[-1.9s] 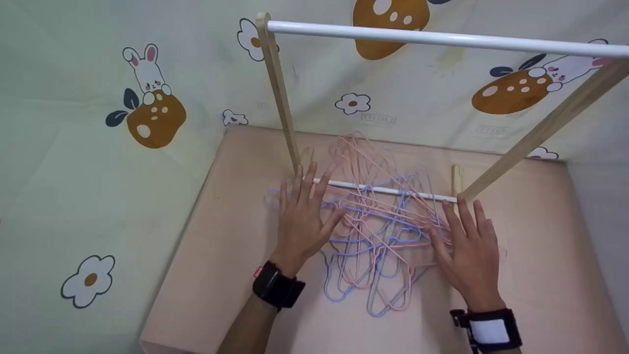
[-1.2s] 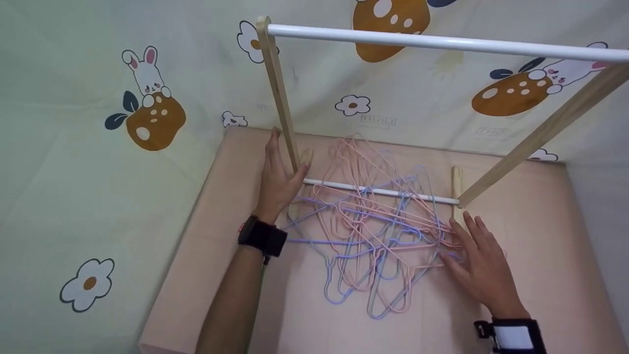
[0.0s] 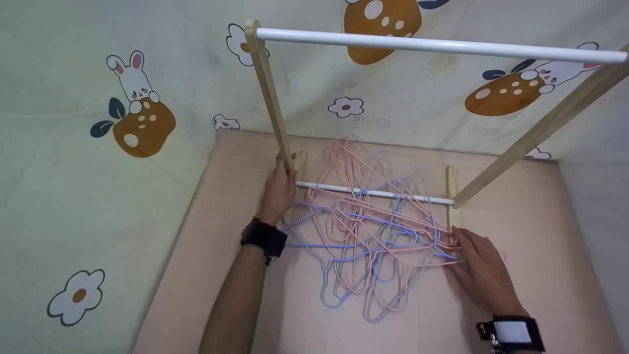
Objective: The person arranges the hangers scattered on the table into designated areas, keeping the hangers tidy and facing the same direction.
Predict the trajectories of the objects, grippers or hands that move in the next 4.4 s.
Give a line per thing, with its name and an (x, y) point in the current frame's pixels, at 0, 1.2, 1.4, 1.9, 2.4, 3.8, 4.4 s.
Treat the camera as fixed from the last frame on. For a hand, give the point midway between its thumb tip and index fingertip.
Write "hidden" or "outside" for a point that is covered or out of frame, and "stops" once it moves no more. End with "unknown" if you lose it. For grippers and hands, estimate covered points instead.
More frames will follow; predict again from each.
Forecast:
pink wire hanger: (411, 247) (422, 237) (428, 228) (437, 213) (469, 191) (518, 132) (518, 132)
left hand: (288, 163) (293, 154) (292, 149) (292, 154) stops
right hand: (447, 249) (475, 257) (478, 256) (489, 249) (519, 225) (586, 172) (578, 174)

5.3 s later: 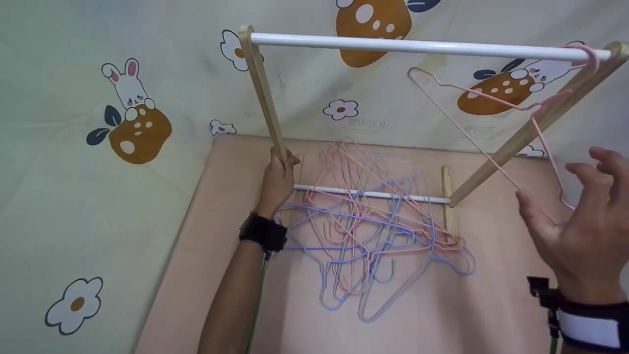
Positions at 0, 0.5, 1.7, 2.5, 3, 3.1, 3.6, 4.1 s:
pink wire hanger: hidden hidden (385, 221) (384, 220) (386, 216) (386, 214) (388, 208) (385, 217)
right hand: (551, 180) (419, 217) (381, 239) (388, 228) (398, 213) (401, 211) (405, 212) (408, 218)

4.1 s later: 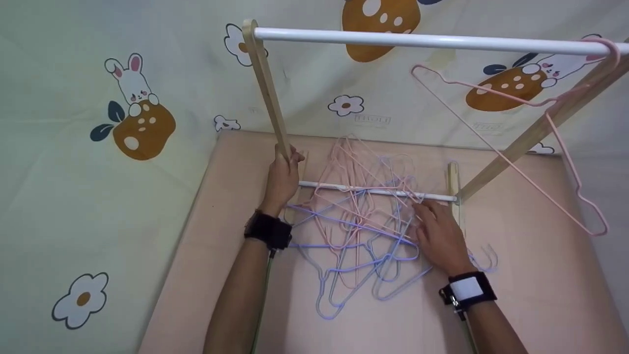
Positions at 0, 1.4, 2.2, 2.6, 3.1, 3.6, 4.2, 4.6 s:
pink wire hanger: (390, 214) (390, 214) (389, 216) (389, 206) (386, 191) (392, 180) (413, 165) (467, 135)
right hand: (413, 216) (394, 208) (398, 200) (398, 194) (395, 182) (404, 171) (436, 144) (490, 114)

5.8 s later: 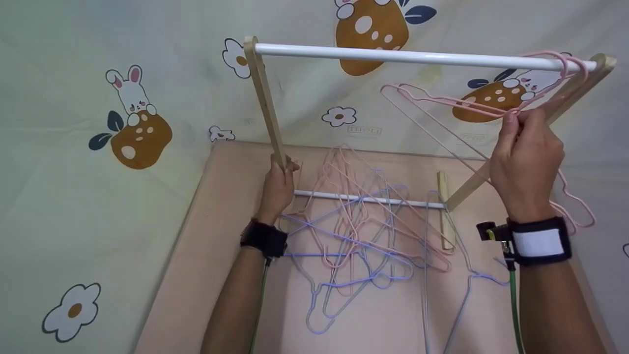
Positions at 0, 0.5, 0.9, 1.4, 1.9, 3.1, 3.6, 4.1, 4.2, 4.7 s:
right hand: (507, 119) (510, 118) (520, 124) (495, 148) (421, 193) (379, 237) (379, 236) (380, 233) (381, 231) (388, 224)

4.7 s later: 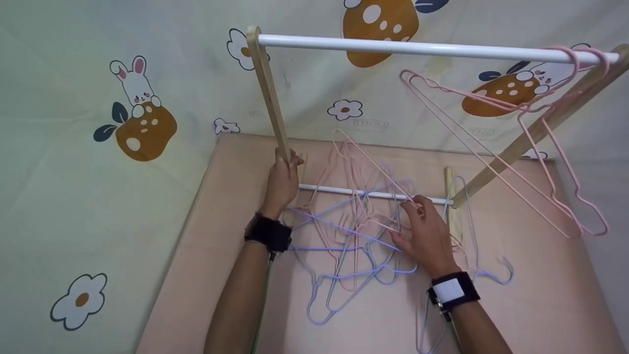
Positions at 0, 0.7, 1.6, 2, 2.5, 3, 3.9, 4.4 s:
pink wire hanger: (387, 201) (388, 194) (387, 200) (389, 205) (389, 213) (399, 207) (400, 209) (397, 202)
right hand: (393, 219) (397, 212) (400, 205) (400, 201) (391, 206) (403, 203) (407, 202) (410, 203)

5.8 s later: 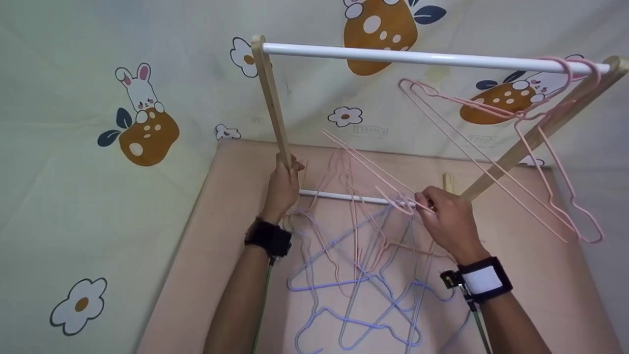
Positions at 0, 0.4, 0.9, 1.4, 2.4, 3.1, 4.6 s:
pink wire hanger: (398, 192) (431, 162) (468, 134) (470, 137) (477, 144) (489, 144) (478, 142)
right hand: (415, 202) (445, 188) (483, 164) (482, 164) (484, 156) (509, 145) (435, 220)

